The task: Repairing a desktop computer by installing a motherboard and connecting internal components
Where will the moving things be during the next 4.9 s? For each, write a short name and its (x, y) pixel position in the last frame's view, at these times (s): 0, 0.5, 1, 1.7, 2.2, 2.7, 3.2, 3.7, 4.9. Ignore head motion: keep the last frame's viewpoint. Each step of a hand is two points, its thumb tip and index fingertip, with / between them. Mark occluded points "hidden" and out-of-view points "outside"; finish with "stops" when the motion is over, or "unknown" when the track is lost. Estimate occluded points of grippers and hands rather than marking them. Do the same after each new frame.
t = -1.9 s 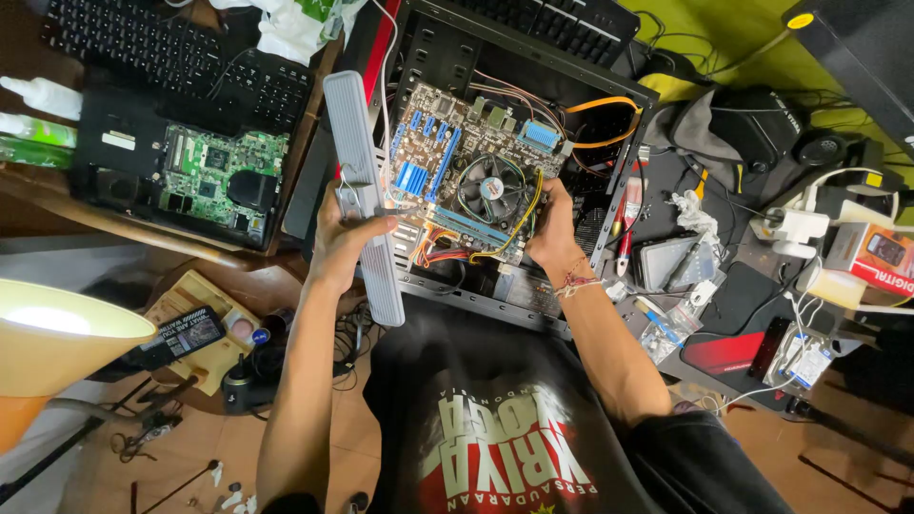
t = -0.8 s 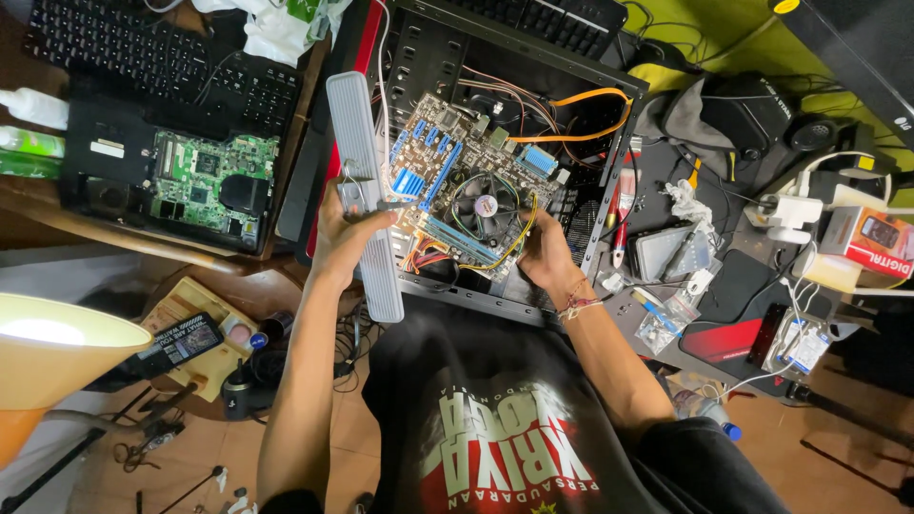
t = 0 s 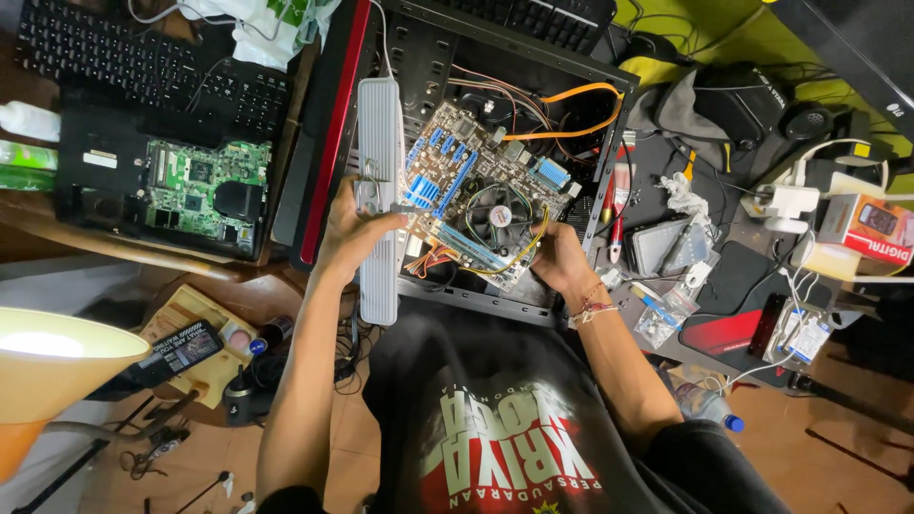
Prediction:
motherboard with CPU fan and blue slots: (484, 196) (477, 196) (484, 199) (490, 198) (500, 202) stops
long grey LED lamp: (377, 200) (375, 200) (381, 196) (398, 183) (409, 176) (407, 174) (408, 173) (409, 169) (394, 176)
left hand: (403, 223)/(368, 184) (403, 219)/(348, 179) (396, 220)/(369, 183) (417, 207)/(389, 166) (425, 202)/(403, 158) (427, 198)/(396, 155) (421, 199)/(397, 153) (427, 196)/(397, 147) (410, 212)/(394, 171)
right hand: (531, 231)/(532, 228) (529, 239)/(530, 230) (532, 253)/(534, 233) (537, 256)/(540, 228) (546, 267)/(552, 239) (540, 260)/(543, 248) (547, 255)/(553, 262) (542, 270)/(550, 270) (582, 256)/(584, 285)

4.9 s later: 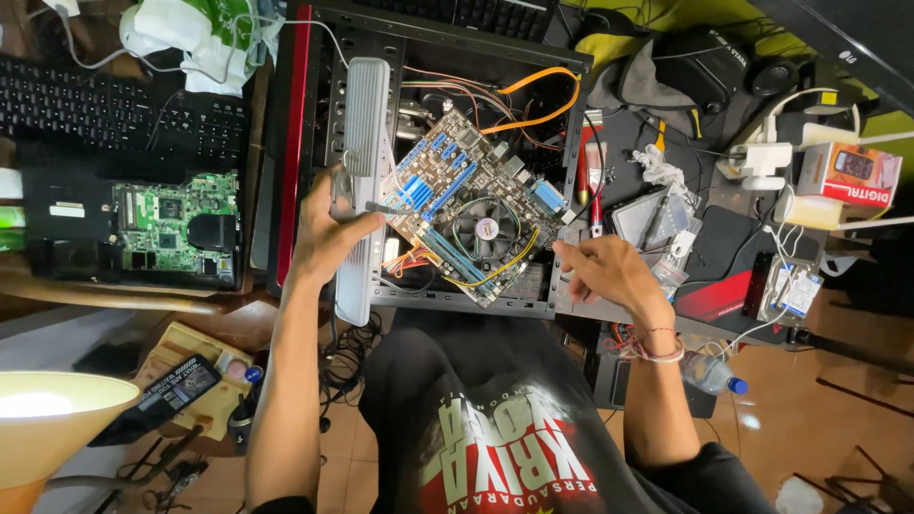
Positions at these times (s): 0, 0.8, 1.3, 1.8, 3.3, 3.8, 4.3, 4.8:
long grey LED lamp: (360, 191) (346, 204) (337, 203) (341, 226) (361, 279) (426, 300) (434, 256) (440, 254)
left hand: (381, 225)/(359, 186) (366, 227)/(347, 196) (367, 232)/(301, 160) (384, 254)/(291, 181) (417, 323)/(297, 267) (432, 328)/(436, 253) (460, 278)/(427, 226) (485, 283)/(438, 228)

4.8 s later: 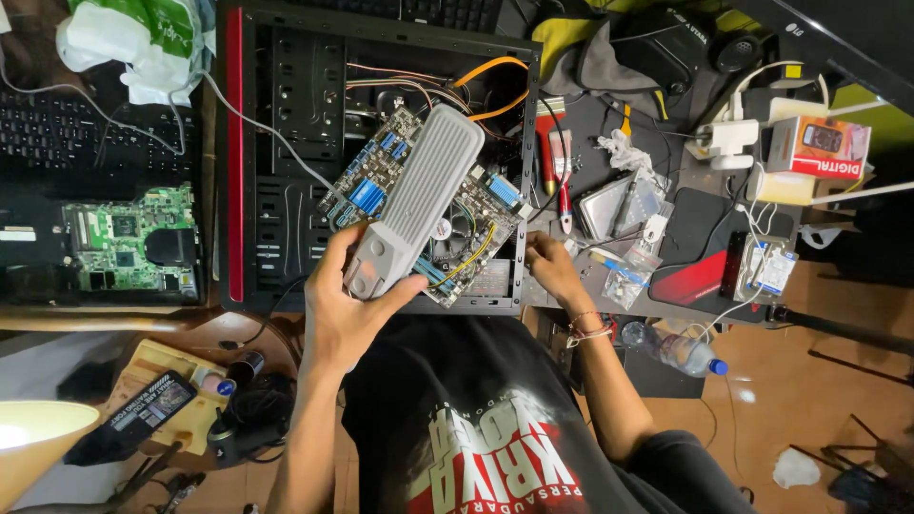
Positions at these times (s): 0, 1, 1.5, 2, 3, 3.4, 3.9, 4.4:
long grey LED lamp: (378, 257) (395, 237) (409, 223) (402, 232) (378, 242) (307, 216) (276, 211) (287, 215)
black cable with blue VGA plug: hidden hidden hidden hidden (548, 165) (519, 147) (507, 146) (508, 156)
left hand: (427, 283)/(376, 229) (427, 257)/(381, 209) (445, 247)/(394, 194) (432, 254)/(372, 203) (413, 264)/(336, 238) (340, 224)/(244, 194) (296, 219)/(222, 192) (311, 218)/(262, 195)
right hand: (532, 254)/(521, 247) (539, 240)/(536, 230) (527, 258)/(525, 240) (521, 229)/(521, 223) (563, 160)/(565, 157) (537, 147)/(537, 137) (524, 147)/(524, 135) (527, 155)/(525, 147)

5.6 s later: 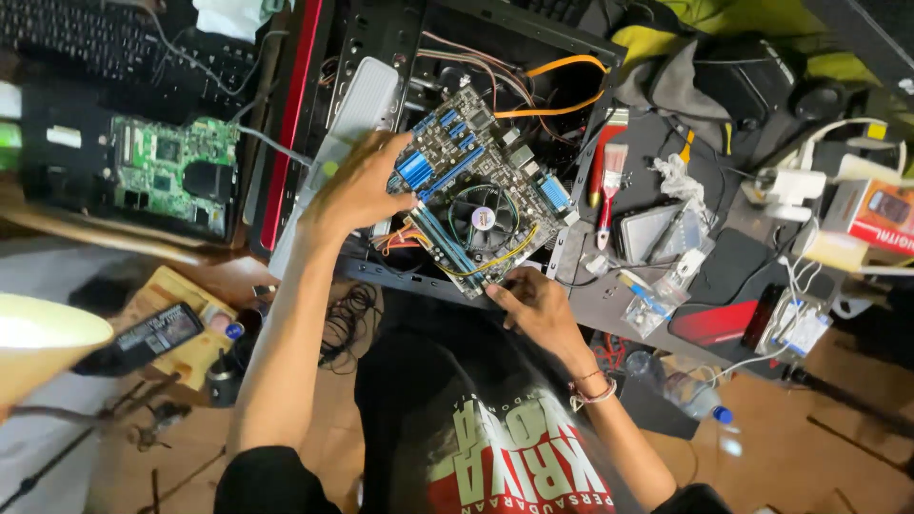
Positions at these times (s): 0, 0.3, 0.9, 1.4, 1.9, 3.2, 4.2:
green RAM stick: (448, 244) (448, 244) (448, 244) (448, 244) (448, 244) (448, 244) (435, 228)
left hand: (414, 206)/(411, 139) (404, 210)/(411, 129) (403, 209)/(411, 131) (402, 203)/(411, 128) (403, 200)/(413, 127) (417, 206)/(413, 208) (395, 176)/(392, 183)
right hand: (491, 290)/(505, 287) (481, 281)/(492, 282) (477, 288)/(489, 276) (476, 289)/(489, 276) (476, 288)/(488, 271) (480, 282)/(480, 278) (475, 275)/(485, 257)

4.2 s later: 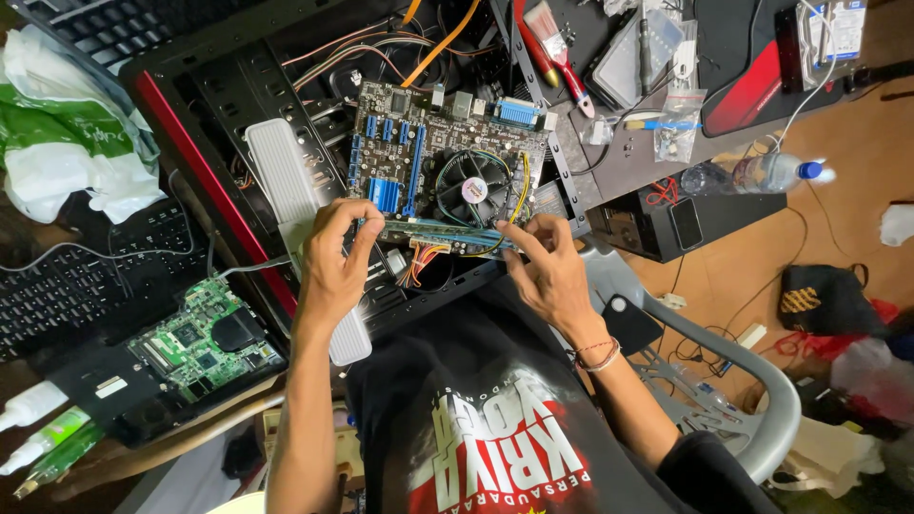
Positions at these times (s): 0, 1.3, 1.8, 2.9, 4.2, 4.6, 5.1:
green RAM stick: (441, 228) (467, 231) (467, 232) (456, 233) (554, 239) (505, 244) (463, 231)
left hand: (376, 222)/(378, 228) (413, 222)/(417, 222) (414, 220)/(417, 219) (386, 234)/(389, 235) (503, 269)/(500, 244) (484, 267)/(489, 257) (406, 230)/(418, 221)
right hand: (510, 247)/(506, 225) (522, 240)/(520, 238) (527, 241)/(522, 239) (519, 250)/(527, 233) (601, 258)/(599, 256) (552, 255)/(553, 258) (517, 248)/(517, 246)

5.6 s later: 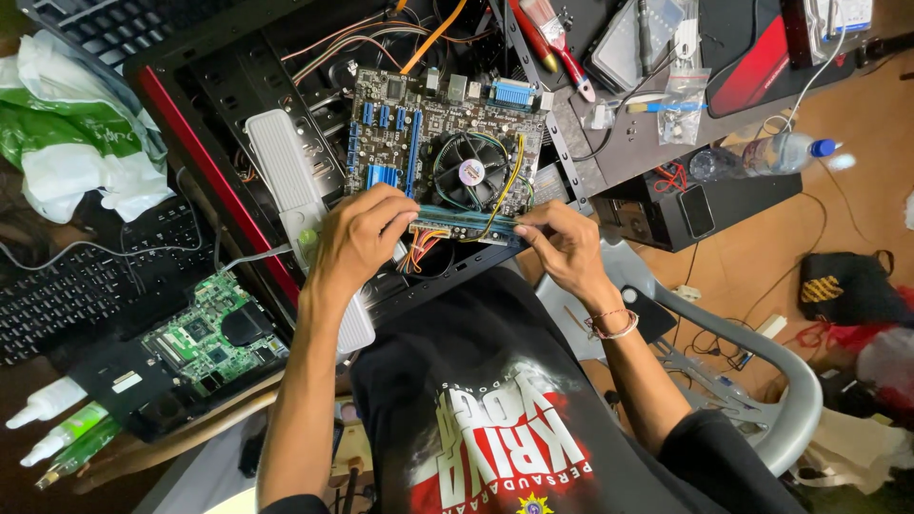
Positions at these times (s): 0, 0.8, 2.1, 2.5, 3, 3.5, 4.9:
left hand: (410, 211)/(419, 211) (411, 216)/(414, 221) (414, 214)/(414, 222) (411, 216)/(411, 222) (410, 217)/(410, 222) (411, 217)/(409, 223) (414, 208)/(345, 151)

